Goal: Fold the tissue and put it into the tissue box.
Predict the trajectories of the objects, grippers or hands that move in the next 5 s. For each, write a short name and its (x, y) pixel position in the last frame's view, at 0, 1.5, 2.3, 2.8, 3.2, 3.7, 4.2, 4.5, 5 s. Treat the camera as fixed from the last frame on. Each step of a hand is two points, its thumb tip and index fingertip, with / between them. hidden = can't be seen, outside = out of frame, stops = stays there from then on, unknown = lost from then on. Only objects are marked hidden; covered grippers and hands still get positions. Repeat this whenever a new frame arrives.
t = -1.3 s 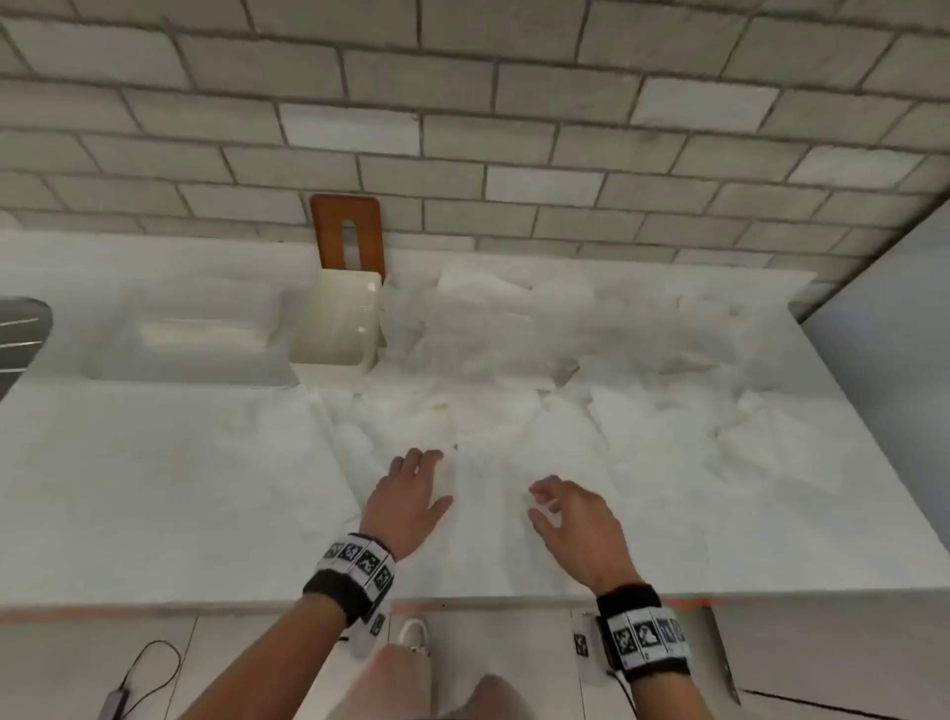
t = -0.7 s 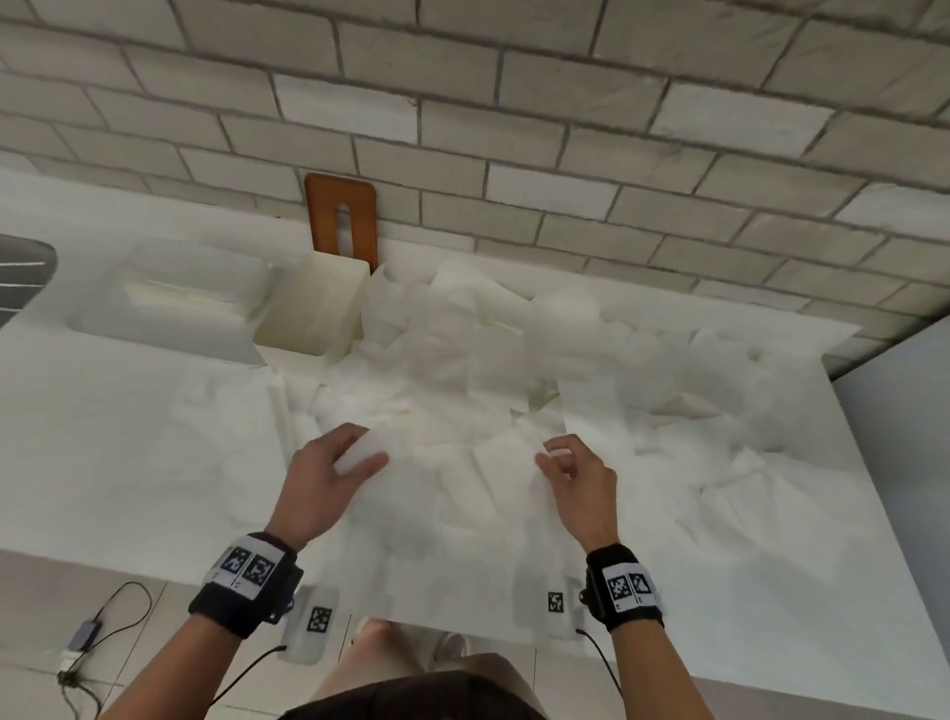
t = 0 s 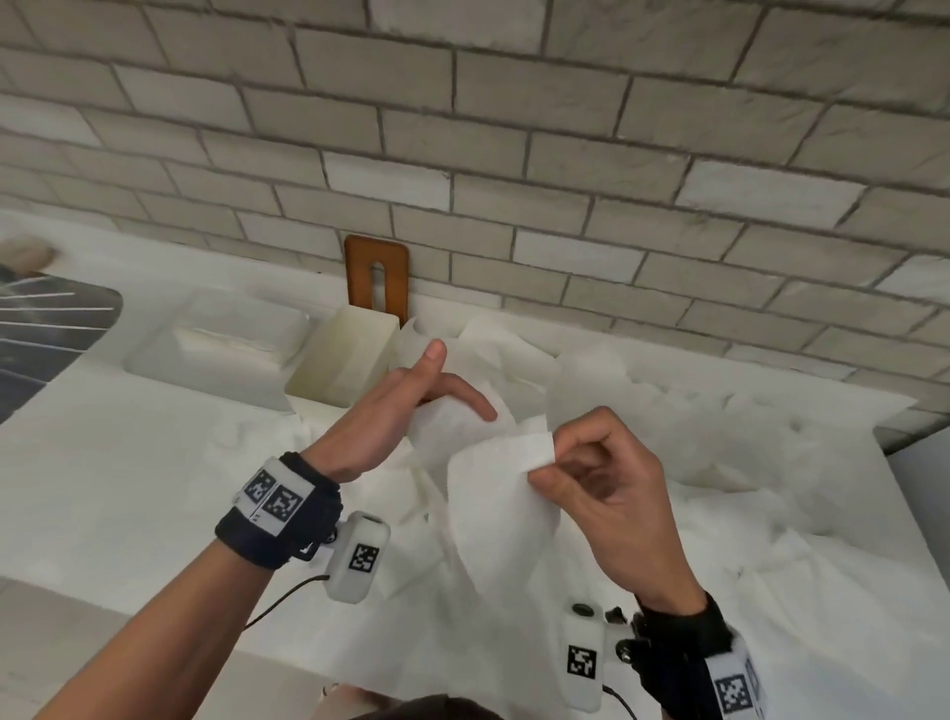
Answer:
white tissue: (499, 508) (269, 337) (330, 347) hidden hidden hidden hidden hidden hidden
white tissue: (450, 428) (227, 309) (199, 294) (284, 295) (342, 349) (301, 351) stops
white tissue: hidden hidden hidden hidden hidden (247, 446) (243, 442) (241, 434) (269, 366)
left hand: (435, 337)/(490, 409) (265, 267)/(265, 265) (221, 272)/(222, 260) (285, 253)/(300, 234) (247, 397)/(243, 394) (238, 428)/(229, 424) (219, 422)/(222, 392) (236, 435)/(251, 396) (221, 355)/(227, 363)
right hand: (531, 462)/(553, 456) (280, 317)/(290, 335) (343, 338)/(360, 325) (305, 318)/(301, 310) (338, 375)/(367, 357) (248, 442)/(282, 435) (254, 465)/(292, 446) (266, 447)/(261, 444) (295, 374)/(282, 364)

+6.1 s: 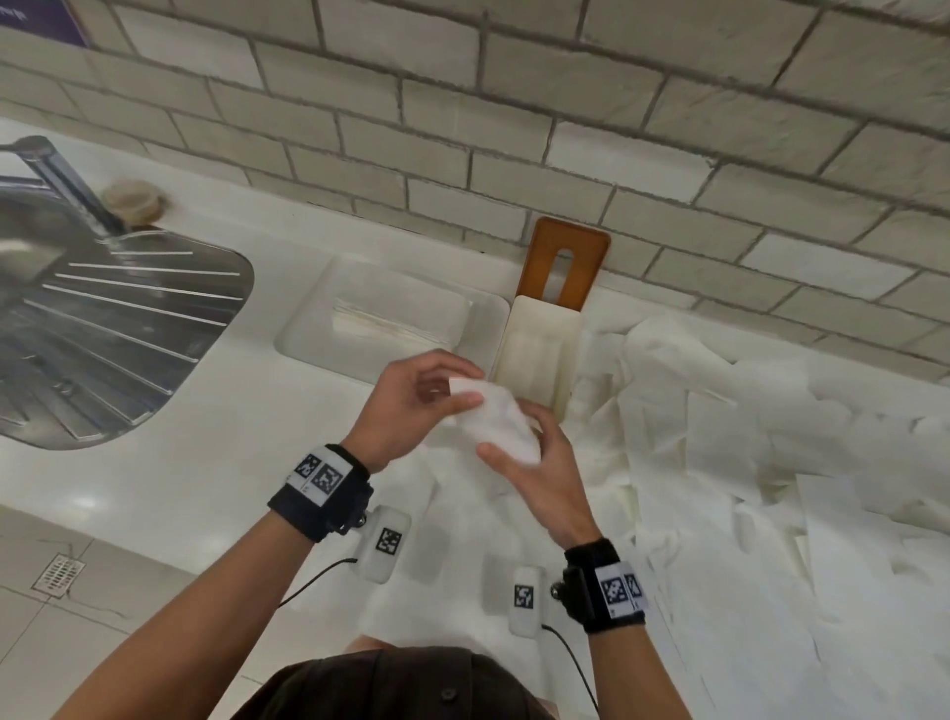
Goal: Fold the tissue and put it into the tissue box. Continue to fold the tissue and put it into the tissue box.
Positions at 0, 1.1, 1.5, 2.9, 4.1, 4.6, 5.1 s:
white tissue: (493, 423) (463, 428) (533, 373) (544, 365) hidden (546, 340) (546, 340)
white tissue: hidden hidden hidden hidden (578, 391) (655, 391) (619, 366)
left hand: (480, 396)/(477, 376) (455, 408)/(450, 399) (436, 354)/(430, 372) (531, 342)/(544, 344) (574, 383)/(567, 361) (538, 368)/(560, 343) (554, 390)/(547, 384)
right hand: (484, 444)/(509, 407) (515, 345)/(509, 345) (537, 382)/(542, 365) (632, 423)/(631, 421) (594, 371)/(614, 366) (654, 405)/(663, 394) (630, 381)/(654, 353)

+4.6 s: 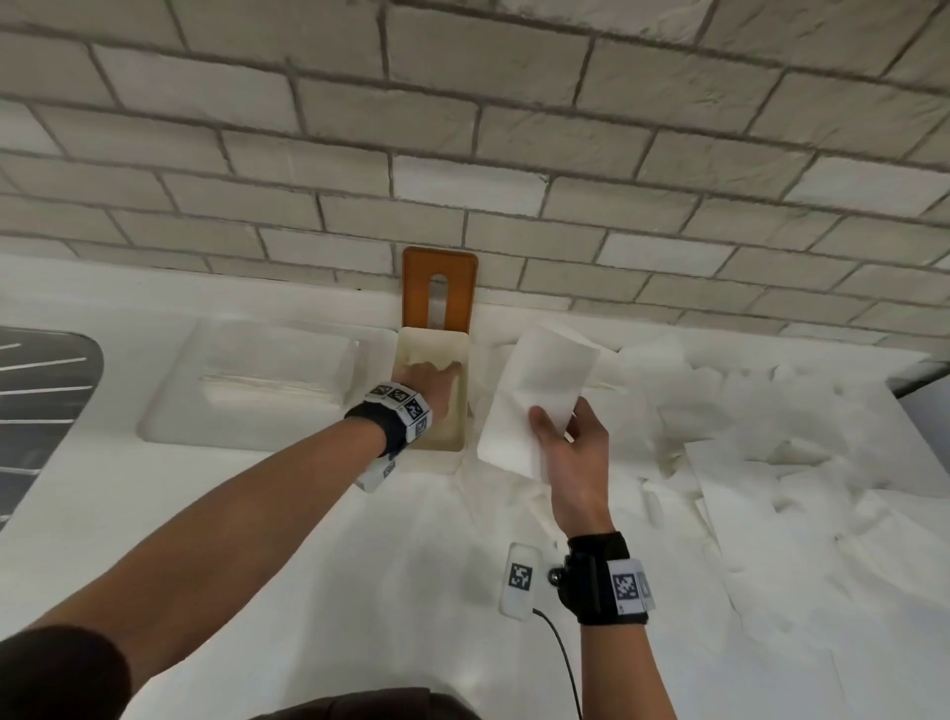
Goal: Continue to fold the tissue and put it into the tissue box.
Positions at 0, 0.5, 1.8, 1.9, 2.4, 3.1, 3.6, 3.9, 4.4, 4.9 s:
white tissue: (536, 401) (500, 382) (433, 396) (433, 396) (433, 396) (433, 396) (433, 396) hidden hidden hidden
white tissue: hidden hidden hidden hidden (573, 555) (555, 614) (552, 586) (469, 433) (425, 406) (445, 423)
white tissue: hidden hidden hidden hidden hidden (444, 545) (457, 510) (462, 524) (392, 513) (412, 465)
left hand: (433, 396)/(452, 366) (452, 415)/(446, 410) (485, 545)/(453, 520) (482, 541)/(465, 528) (468, 558)/(455, 535) (416, 521)/(400, 517) (459, 500)/(425, 485) (453, 506)/(441, 507) (377, 505)/(362, 471) (397, 464)/(381, 427)
right hand: (537, 415)/(544, 401) (513, 395)/(530, 363) (504, 527)/(536, 514) (499, 507)/(536, 498) (544, 536)/(562, 517) (538, 568)/(528, 548) (550, 535)/(545, 483) (476, 415)/(474, 351) (432, 408)/(436, 365) (439, 393)/(452, 410)

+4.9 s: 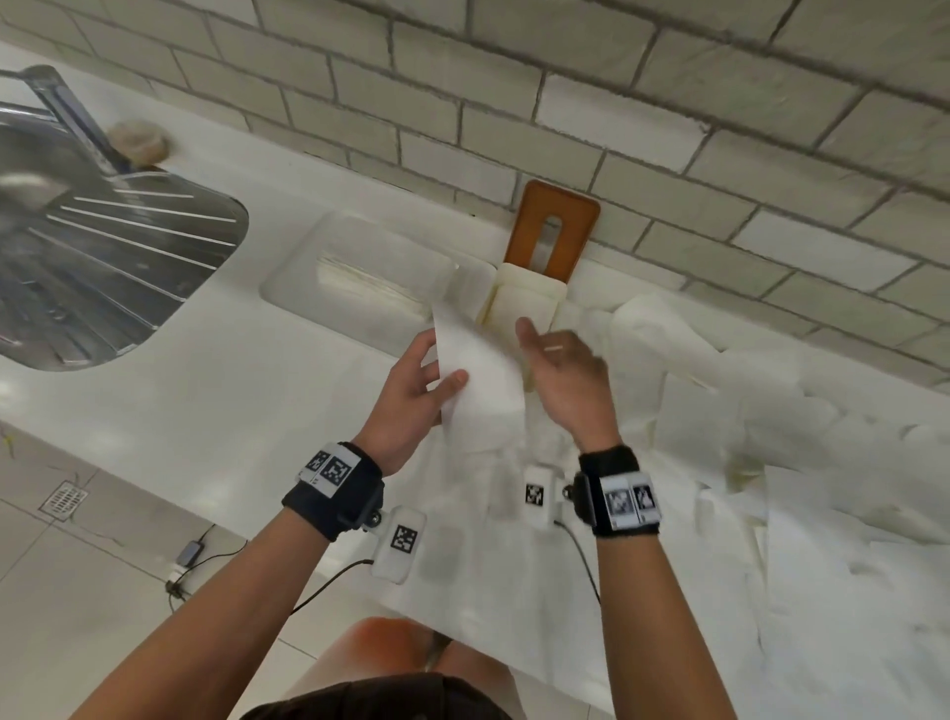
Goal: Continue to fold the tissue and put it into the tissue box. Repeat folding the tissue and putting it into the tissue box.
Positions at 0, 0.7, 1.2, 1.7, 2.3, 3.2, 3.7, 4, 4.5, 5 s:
white tissue: (478, 379) (467, 475) (451, 467) (450, 469) (454, 485) (504, 409) (534, 391) (528, 382) (527, 368) (555, 355)
white tissue: hidden hidden (521, 463) (538, 452) (473, 463) (527, 403) (554, 386) (547, 380) (568, 360) (559, 356)
left hand: (465, 374)/(460, 337) (443, 437)/(439, 425) (437, 435)/(423, 445) (439, 442)/(404, 458) (468, 441)/(464, 419) (488, 370)/(512, 368) (520, 357)/(535, 367) (520, 338)/(529, 361) (524, 316)/(517, 360) (539, 321)/(548, 321)
right hand: (523, 321)/(529, 346) (482, 475)/(485, 480) (514, 456)/(520, 431) (582, 444)/(591, 438) (481, 454)/(490, 444) (557, 366)/(565, 363) (593, 354)/(602, 353) (579, 342)/(584, 339) (606, 347)/(614, 345) (586, 314)/(610, 300)

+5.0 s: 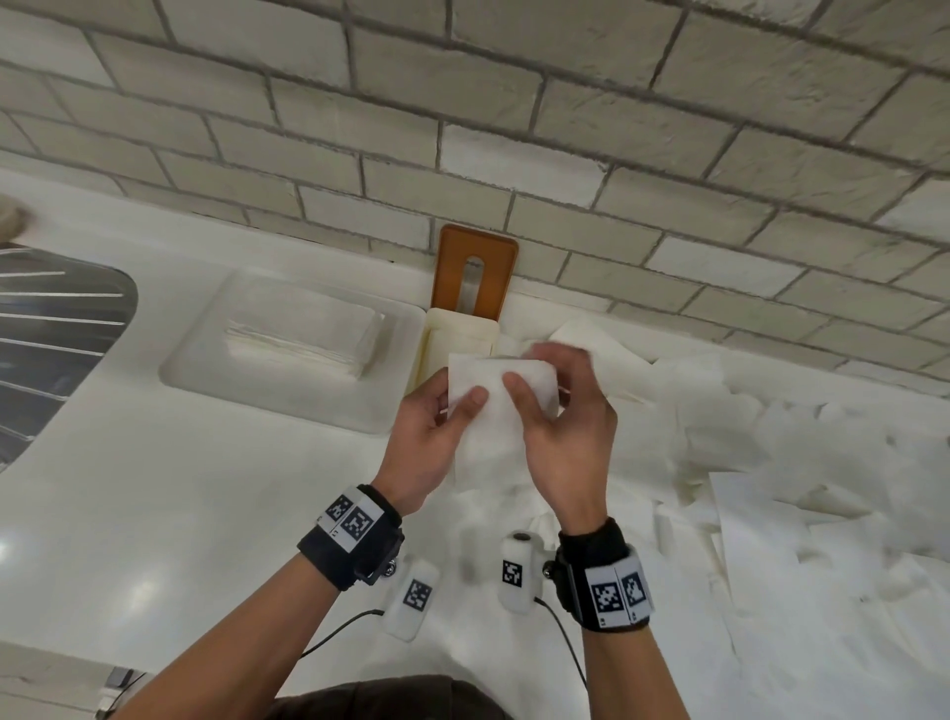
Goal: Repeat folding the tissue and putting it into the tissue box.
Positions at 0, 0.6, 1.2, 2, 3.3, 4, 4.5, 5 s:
white tissue: (494, 416) (465, 358) (459, 382) (459, 382) hidden hidden hidden hidden
white tissue: (499, 416) (468, 358) (459, 382) (459, 382) hidden hidden hidden hidden
white tissue: hidden hidden hidden (683, 497) (492, 377) (444, 374) hidden hidden
white tissue: hidden hidden hidden (571, 435) (386, 409) (351, 393) (460, 370) (460, 358)
left hand: (472, 384)/(482, 380) (424, 368)/(406, 350) (424, 414)/(432, 389) (556, 423)/(556, 430) (364, 371)/(341, 339) (378, 410)/(352, 333) (465, 319)/(474, 257) (421, 360)/(423, 347)
right hand: (518, 373)/(540, 354) (481, 375)/(475, 365) (572, 384)/(580, 375) (707, 477)/(695, 458) (508, 345)/(520, 349) (448, 358)/(447, 341) (465, 409)/(473, 384) (467, 392)/(463, 369)

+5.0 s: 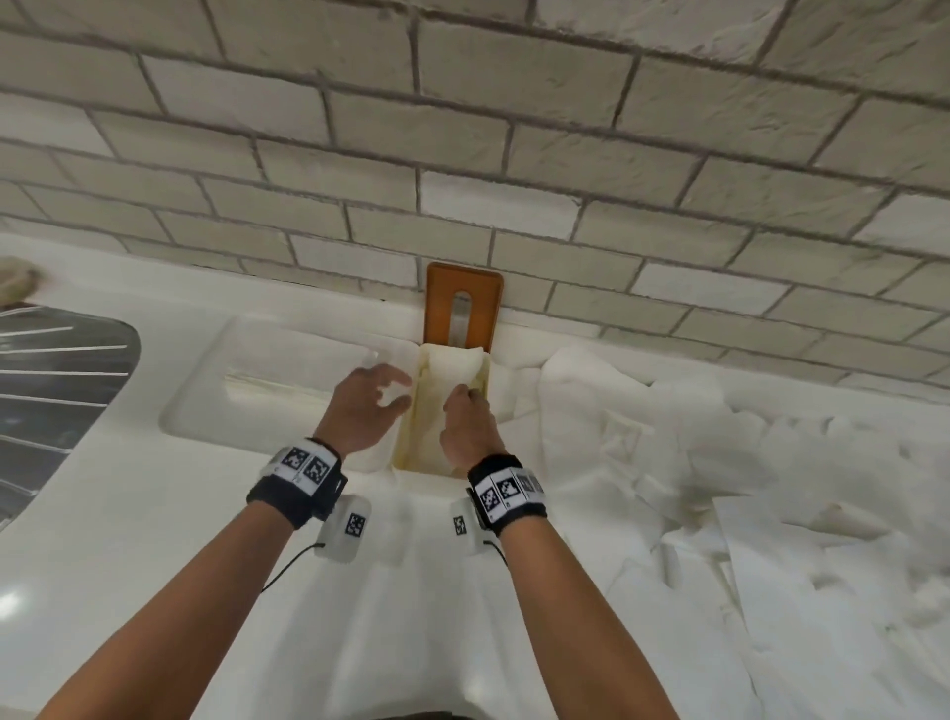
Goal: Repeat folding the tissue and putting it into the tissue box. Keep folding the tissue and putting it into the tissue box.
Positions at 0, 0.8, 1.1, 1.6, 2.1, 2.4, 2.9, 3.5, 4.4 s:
white tissue: (448, 393) (457, 407) (471, 396) (477, 416) (448, 378) (438, 374) (452, 412) (452, 412) hidden
white tissue: hidden hidden hidden hidden hidden hidden hidden (550, 461) (468, 414)
left hand: (410, 397)/(412, 385) (455, 388)/(436, 320) (440, 370)/(444, 352) (444, 365)/(463, 357) (428, 326)/(409, 280) (412, 367)/(394, 333) (401, 445)/(411, 416) (540, 424)/(541, 445) (448, 390)/(460, 390)
right hand: (458, 427)/(454, 404) (499, 381)/(521, 364) (522, 349)/(543, 386) (501, 353)/(509, 375) (461, 390)/(509, 346) (456, 417)/(449, 408) (503, 401)/(512, 400) (568, 452)/(561, 428) (566, 443)/(587, 464)

